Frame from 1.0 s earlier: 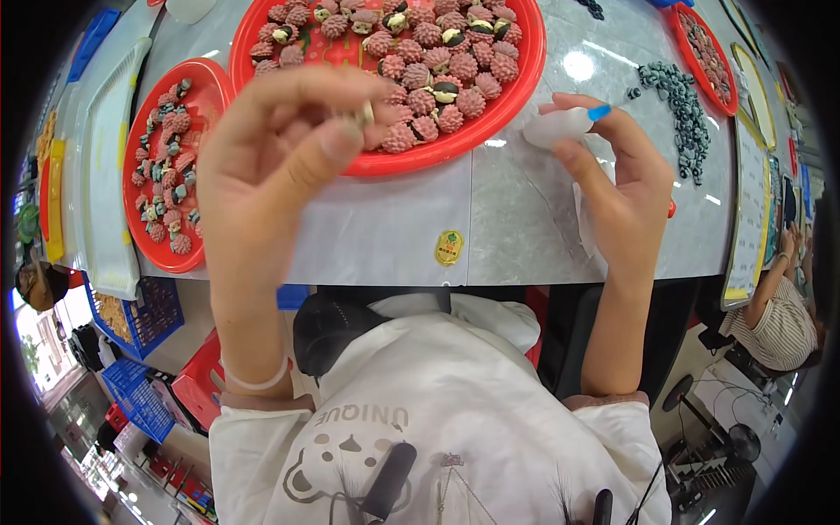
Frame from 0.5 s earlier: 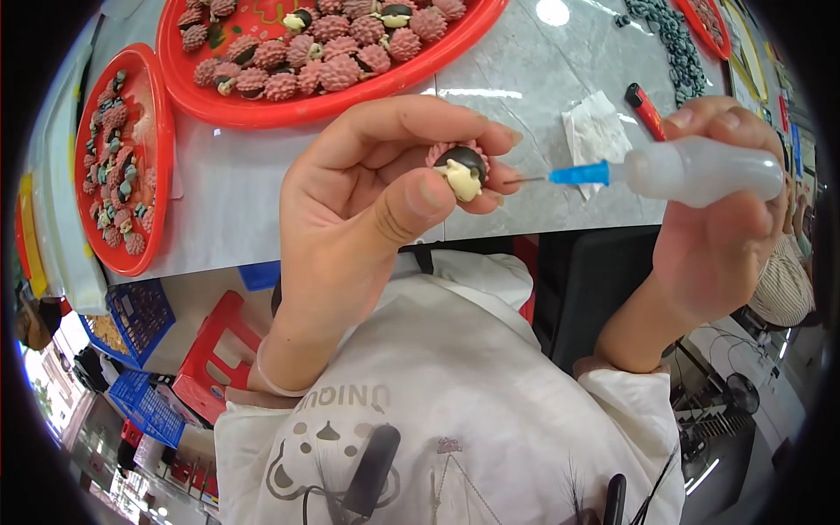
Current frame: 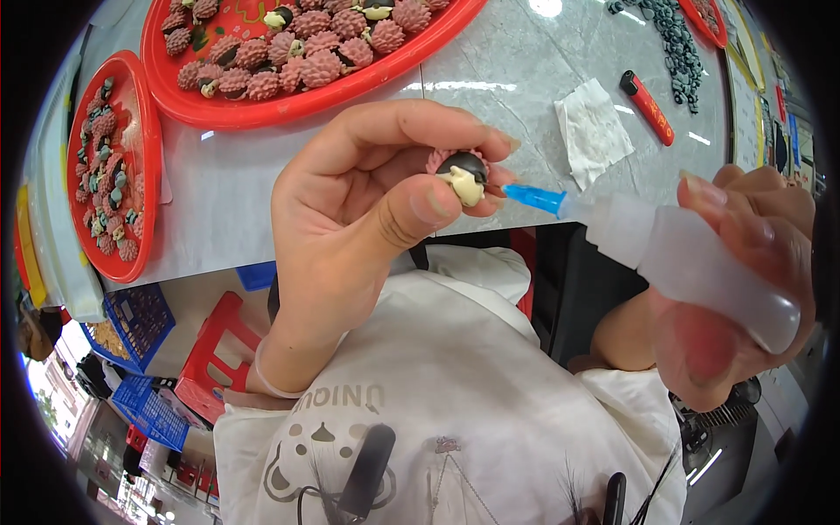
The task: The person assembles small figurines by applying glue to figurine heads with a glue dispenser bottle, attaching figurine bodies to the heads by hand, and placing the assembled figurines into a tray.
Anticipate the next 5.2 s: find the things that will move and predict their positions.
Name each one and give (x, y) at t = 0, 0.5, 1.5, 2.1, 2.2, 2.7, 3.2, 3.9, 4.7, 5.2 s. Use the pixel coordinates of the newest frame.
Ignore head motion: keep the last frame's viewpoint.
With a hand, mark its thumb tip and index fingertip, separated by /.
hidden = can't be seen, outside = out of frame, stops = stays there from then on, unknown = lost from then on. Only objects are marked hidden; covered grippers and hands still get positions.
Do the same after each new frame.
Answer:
glue bottle with blue needle tip: (682, 259) (715, 112) (533, 48) (533, 48) (533, 48) (533, 48) (533, 48) (533, 48) (663, 113) (680, 156)
pink and cream figurine head: (459, 175) (462, 166) (457, 171) (486, 211) (483, 209) (430, 153) hidden hidden hidden hidden
small blue-grey figurine body: hidden hidden (666, 99) (534, 215) (525, 215) (451, 163) hidden hidden hidden hidden
pink and cream figurine head: hidden hidden hidden hidden hidden hidden hidden hidden (414, 153) (464, 174)
left hand: (452, 200)/(458, 115) (451, 183)/(457, 107) (440, 188)/(452, 122) (479, 235)/(458, 145) (480, 240)/(457, 154) (482, 218)/(444, 124) (153, 24)/outside (260, 6)/outside (399, 150)/(422, 109) (473, 196)/(457, 116)
right hand: (685, 359)/(748, 176) (725, 179)/(727, 104) (682, 113)/(668, 67) (527, 246)/(571, 188) (514, 243)/(574, 204) (453, 263)/(489, 200) (644, 147)/(633, 88) (667, 112)/(662, 80) (700, 155)/(668, 75) (780, 245)/(712, 112)

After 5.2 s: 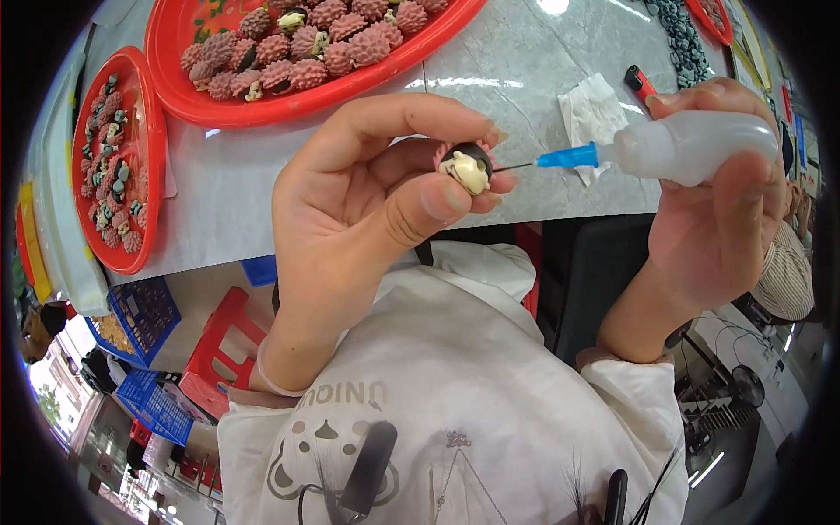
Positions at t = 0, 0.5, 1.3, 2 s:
glue bottle with blue needle tip: (682, 147) (692, 234) (570, 29) (555, 26)
pink and cream figurine head: (465, 167) (480, 177) (461, 172) (438, 155)
left hand: (473, 188)/(459, 110) (491, 199)/(478, 127) (450, 198)/(455, 135) (432, 176)/(443, 115)
right hand: (785, 242)/(716, 106) (696, 357)/(726, 185) (566, 71)/(582, 24) (698, 69)/(685, 40)

